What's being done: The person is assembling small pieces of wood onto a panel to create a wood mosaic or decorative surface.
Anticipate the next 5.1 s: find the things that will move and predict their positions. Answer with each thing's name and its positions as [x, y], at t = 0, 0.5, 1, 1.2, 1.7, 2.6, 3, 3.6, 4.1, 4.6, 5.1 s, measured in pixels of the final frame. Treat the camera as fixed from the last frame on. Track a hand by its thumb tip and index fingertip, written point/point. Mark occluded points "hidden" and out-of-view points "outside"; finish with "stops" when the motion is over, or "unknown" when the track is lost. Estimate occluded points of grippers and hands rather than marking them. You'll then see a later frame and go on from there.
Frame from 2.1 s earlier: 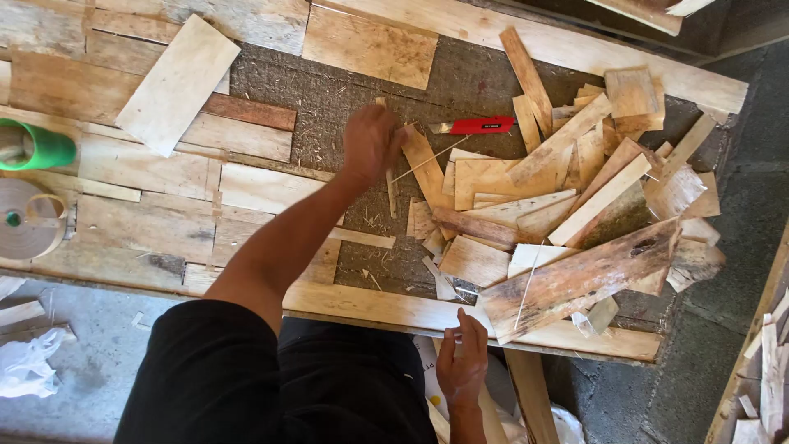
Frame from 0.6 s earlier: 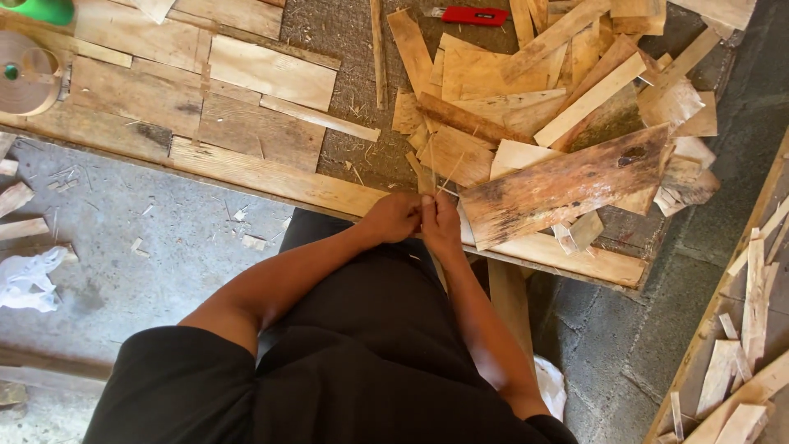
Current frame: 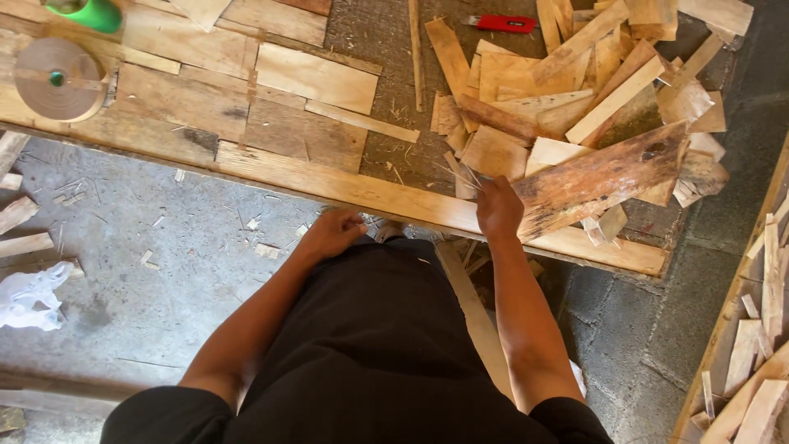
bunch of thin wood slivers: [466, 176] [431, 152] [429, 158] [422, 157] [427, 152] [486, 213] [479, 199] [472, 179] [451, 177] [448, 172] [343, 243]
left hand: [364, 230]/[359, 226] [296, 239]/[294, 238] [282, 256]/[279, 257] [280, 256]/[278, 257] [280, 261]/[277, 263] [282, 262]/[280, 266] [280, 263]/[278, 266] [281, 264]/[280, 267] [282, 263]/[280, 266] [285, 248]/[283, 248] [264, 239]/[280, 247]
right hand: [481, 192]/[481, 188] [440, 174]/[448, 156] [438, 170]/[446, 155] [447, 173]/[451, 145] [445, 170]/[450, 160] [496, 170]/[495, 170] [450, 190]/[478, 178] [461, 188]/[473, 172] [442, 183]/[445, 154] [431, 181]/[443, 171] [322, 247]/[324, 238]

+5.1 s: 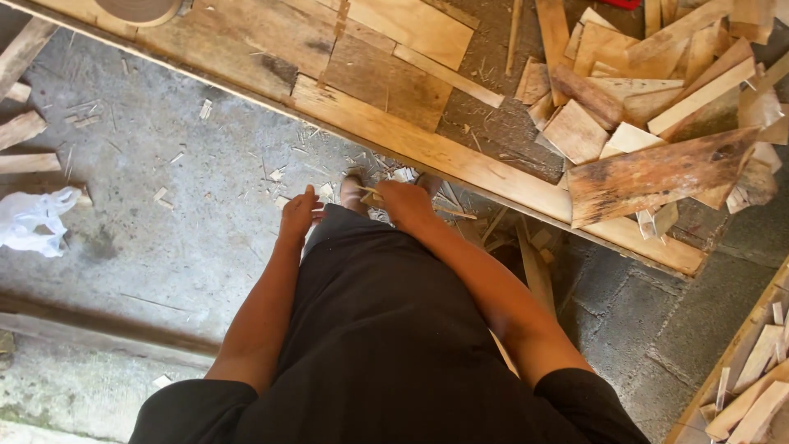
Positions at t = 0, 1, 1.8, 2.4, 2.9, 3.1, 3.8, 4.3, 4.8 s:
red utility knife: [623, 2] [623, 2] [623, 2] [623, 2] [623, 2] [623, 2] [623, 2] [587, 0] outside
left hand: [311, 187]/[321, 199] [281, 211]/[293, 222] [322, 217]/[327, 228] [247, 118]/[252, 122] [243, 74]/[244, 93] [251, 94]/[252, 114] [293, 229]/[291, 240] [275, 163]/[274, 173] [313, 23]/[303, 22]
right hand: [379, 202]/[382, 193] [470, 138]/[471, 125] [512, 111]/[512, 96] [484, 72]/[489, 61] [508, 84]/[516, 73] [545, 68]/[553, 62] outside [595, 6]/outside outside

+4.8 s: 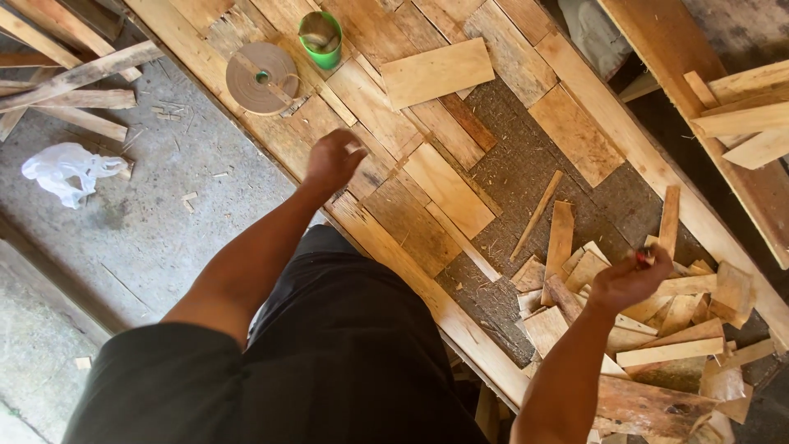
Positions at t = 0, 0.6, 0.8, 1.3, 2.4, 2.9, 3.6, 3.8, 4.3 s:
red utility knife: [645, 257] [522, 318] [509, 314] [489, 287] [394, 190] [371, 181] [330, 134] [329, 130] [330, 126]
wide pale rectangular wood veneer piece: [436, 73] [446, 57] [442, 65] [406, 53] [415, 35] stops
short strip of brown paper tape: hidden hidden hidden hidden [311, 127] [304, 137] [318, 137] stops
left hand: [366, 151]/[358, 146] [413, 95]/[408, 40] [405, 103]/[406, 43] [419, 63]/[388, 21] [299, 102]/[300, 103] [311, 143]/[295, 150] [317, 143]/[326, 129] [325, 137]/[330, 128] [321, 142]/[328, 121]
right hand: [632, 253]/[647, 246] [514, 312]/[528, 312] [500, 307]/[515, 306] [476, 284]/[490, 280] [391, 208]/[391, 202] [375, 198]/[374, 189] [346, 150]/[344, 142] [347, 144]/[347, 135] [358, 138]/[354, 131]

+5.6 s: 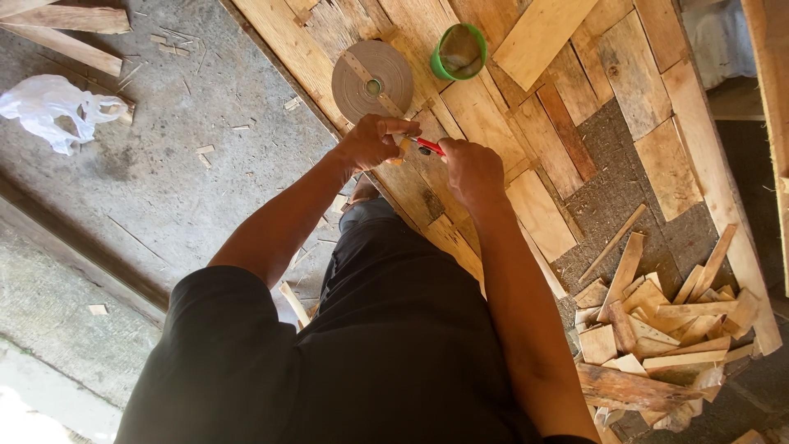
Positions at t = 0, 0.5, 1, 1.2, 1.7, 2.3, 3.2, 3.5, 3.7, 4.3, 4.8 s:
red utility knife: [429, 147] [440, 169] [428, 179] [431, 174] [438, 178] stops
short strip of brown paper tape: [402, 146] [395, 140] [403, 126] [420, 126] [431, 140] [450, 90] [452, 53] [455, 55] [460, 64] [454, 50] [467, 59]
left hand: [403, 155]/[418, 126] [389, 144]/[399, 109] [405, 137]/[394, 93] [418, 143]/[405, 85] [435, 142]/[433, 137] [441, 76]/[439, 82] [455, 45]/[410, 26] [454, 43]/[413, 22] [453, 43]/[413, 21] [466, 48]/[414, 23] [454, 28]/[418, 5]
right hand: [449, 164]/[447, 153] [453, 182]/[451, 177] [437, 190]/[444, 182] [447, 164]/[441, 163] [436, 144]/[435, 146] [460, 96]/[457, 102] [460, 50]/[462, 66] [462, 57]/[464, 70] [469, 69]/[470, 76] [467, 60]/[465, 77] [481, 70]/[482, 77]

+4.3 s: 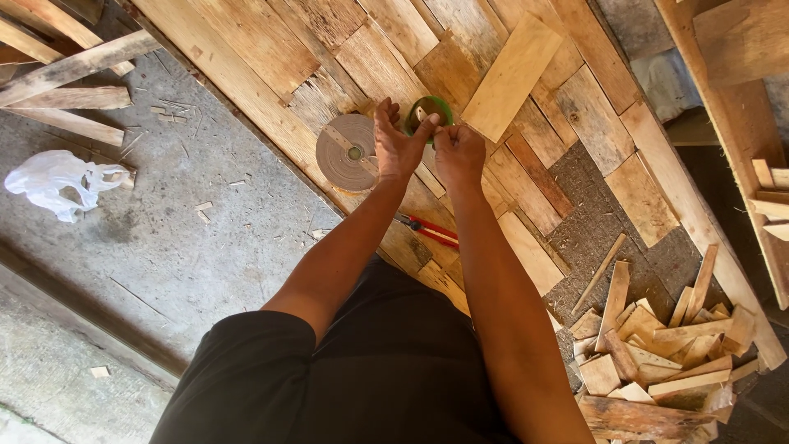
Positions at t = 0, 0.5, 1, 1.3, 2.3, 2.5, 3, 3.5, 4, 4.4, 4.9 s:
red utility knife: [429, 229] [429, 229] [429, 229] [429, 229] [429, 229] [429, 229] [429, 229] [408, 232] [397, 225] [416, 220] [494, 268]
short strip of brown paper tape: [427, 117] [438, 127] [427, 127] [414, 116] [406, 136] [409, 151] [413, 187] [384, 206] [388, 208] [395, 204] [442, 224]
left hand: [436, 116]/[387, 97] [423, 104]/[388, 87] [419, 129]/[419, 122] [407, 119]/[401, 115] [400, 142]/[391, 133] [403, 155]/[395, 144] [412, 194]/[405, 189] [385, 207]/[387, 200] [390, 211]/[390, 200] [396, 213]/[398, 197] [439, 235]/[447, 220]
right hand: [438, 126]/[438, 140] [451, 137]/[454, 142] [444, 117]/[450, 116] [430, 104]/[447, 92] [440, 109]/[458, 93] [422, 137]/[429, 122] [418, 180]/[425, 165] [416, 235]/[422, 224] [410, 236]/[413, 227] [424, 228]/[427, 224] [510, 286]/[511, 271]

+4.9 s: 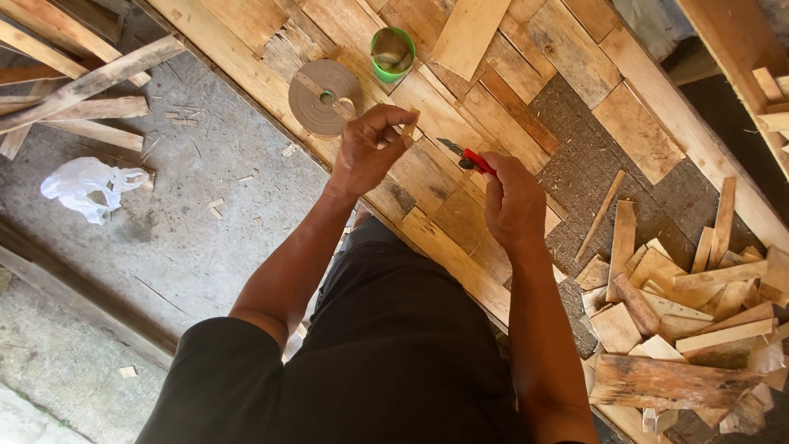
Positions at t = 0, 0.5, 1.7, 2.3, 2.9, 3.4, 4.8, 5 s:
red utility knife: [470, 159] [458, 153] [459, 177] [524, 286] [522, 294] [541, 301] stops
short strip of brown paper tape: [411, 126] [430, 136] [441, 160] [435, 173] [476, 210] [548, 255] [595, 141] [622, 126]
left hand: [411, 139]/[414, 120] [430, 150]/[438, 128] [438, 170]/[449, 147] [439, 174]/[438, 138] [490, 192]/[499, 171] [544, 228]/[560, 201] [558, 158]/[553, 133] [567, 152]/[566, 132]
right hand: [488, 171]/[484, 153] [484, 167]/[479, 147] [485, 200]/[481, 177] [530, 297]/[532, 290] [534, 303]/[533, 296] [560, 275]/[559, 273] [600, 143]/[597, 145] [615, 123]/[613, 124]

